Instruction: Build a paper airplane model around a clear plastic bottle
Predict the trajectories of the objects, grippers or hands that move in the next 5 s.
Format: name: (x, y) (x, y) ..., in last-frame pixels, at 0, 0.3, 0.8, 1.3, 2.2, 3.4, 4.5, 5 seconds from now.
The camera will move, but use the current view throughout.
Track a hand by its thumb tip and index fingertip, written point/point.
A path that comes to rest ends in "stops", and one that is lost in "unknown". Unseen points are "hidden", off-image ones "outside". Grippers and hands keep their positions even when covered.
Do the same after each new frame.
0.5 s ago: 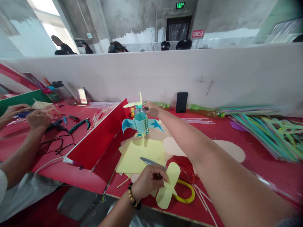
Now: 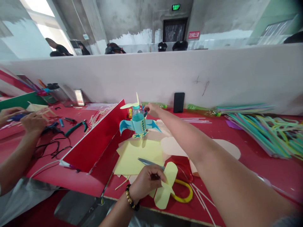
yellow paper tail cutout: (166, 185) (166, 185) (164, 184) (165, 183) (165, 184) outside outside outside
white marker with purple end: hidden hidden hidden hidden hidden (254, 206) (234, 189) (241, 194)
left hand: (163, 185)/(165, 184) (165, 185)/(165, 184) (164, 185)/(166, 184) (163, 185)/(166, 185) (160, 185)/(166, 184) (192, 207)/(195, 207) (212, 218)/(214, 210) (213, 211)/(213, 209)
right hand: (144, 114)/(143, 111) (142, 113)/(142, 110) (139, 111)/(139, 107) (139, 109)/(139, 107) (139, 108)/(140, 106) (282, 216)/(283, 223) (260, 200)/(254, 194) (249, 197)/(248, 195)

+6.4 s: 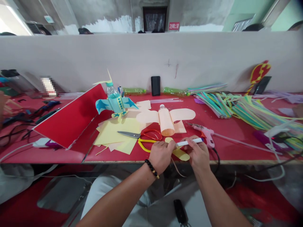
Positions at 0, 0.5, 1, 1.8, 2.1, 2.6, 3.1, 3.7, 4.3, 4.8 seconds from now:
yellow paper tail cutout: (179, 152) (179, 152) (179, 152) (179, 152) (179, 152) (174, 146) (181, 150) (182, 155) stops
white marker with purple end: (188, 143) (188, 141) (187, 142) (202, 119) (225, 102) (198, 128) (191, 135) (189, 141) (186, 141) (185, 142)
left hand: (174, 147)/(171, 148) (175, 147)/(171, 148) (176, 149)/(170, 150) (176, 131)/(171, 135) (168, 134)/(165, 145) (167, 149)/(169, 150) (178, 164)/(177, 162) (173, 164)/(176, 162) stops
right hand: (188, 139)/(189, 142) (187, 138)/(188, 141) (188, 139)/(188, 142) (210, 110)/(214, 119) (228, 93)/(229, 103) (197, 126)/(196, 124) (190, 134)/(189, 133) (182, 140)/(183, 141) (179, 140)/(180, 142) (179, 140)/(180, 143)

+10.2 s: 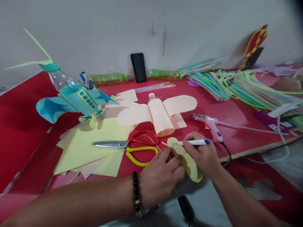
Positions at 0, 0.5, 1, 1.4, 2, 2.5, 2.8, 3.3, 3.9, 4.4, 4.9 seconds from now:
right hand: (184, 141)/(185, 145) (186, 141)/(187, 144) (184, 142)/(186, 147) (182, 146)/(184, 150) (182, 144)/(184, 149) (182, 144)/(184, 149) (182, 145)/(184, 150) (185, 142)/(186, 146) (182, 143)/(182, 146) stops

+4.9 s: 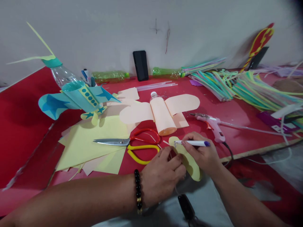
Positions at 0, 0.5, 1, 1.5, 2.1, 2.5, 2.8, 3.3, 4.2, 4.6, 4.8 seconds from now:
yellow paper tail cutout: (188, 160) (189, 160) (189, 160) (189, 160) (189, 160) (189, 153) (187, 155) (185, 154) stops
white marker with purple end: (193, 143) (198, 143) (194, 143) (199, 143) (199, 143) (215, 137) (230, 141) (245, 168) hidden hidden hidden
left hand: (183, 176)/(182, 169) (184, 176)/(183, 169) (180, 172)/(182, 169) (180, 172)/(183, 169) (181, 172)/(184, 168) (180, 163)/(182, 158) (178, 158)/(176, 158) (181, 154)/(180, 153) (190, 139)/(188, 135) (165, 130)/(168, 131) (151, 117)/(154, 114)
right hand: (184, 142)/(184, 144) (188, 141)/(188, 144) (185, 140)/(186, 144) (188, 141)/(190, 145) (188, 141)/(190, 146) (198, 136)/(200, 134) (202, 137)/(203, 134) (200, 151)/(197, 150) (202, 128)/(203, 130) (171, 120)/(172, 123) (153, 104)/(161, 114)

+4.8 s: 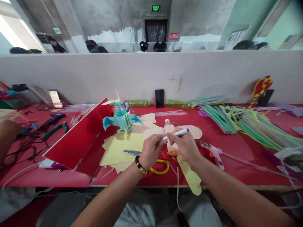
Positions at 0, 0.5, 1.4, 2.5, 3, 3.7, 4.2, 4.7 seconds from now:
white marker with purple end: (176, 134) (168, 123) (147, 120) hidden hidden (131, 108) stops
white marker with pink end: hidden hidden (126, 105) (192, 119) (202, 142) (198, 203) outside (225, 186)
left hand: (166, 140)/(168, 139) (160, 130)/(161, 125) (143, 124)/(146, 125) unknown
right hand: (168, 134)/(172, 140) (159, 121)/(164, 130) (127, 110)/(126, 108) (203, 114)/(205, 112) (217, 138)/(219, 136) (194, 185)/(190, 189) (214, 216)/(202, 199) (231, 198)/(214, 174)

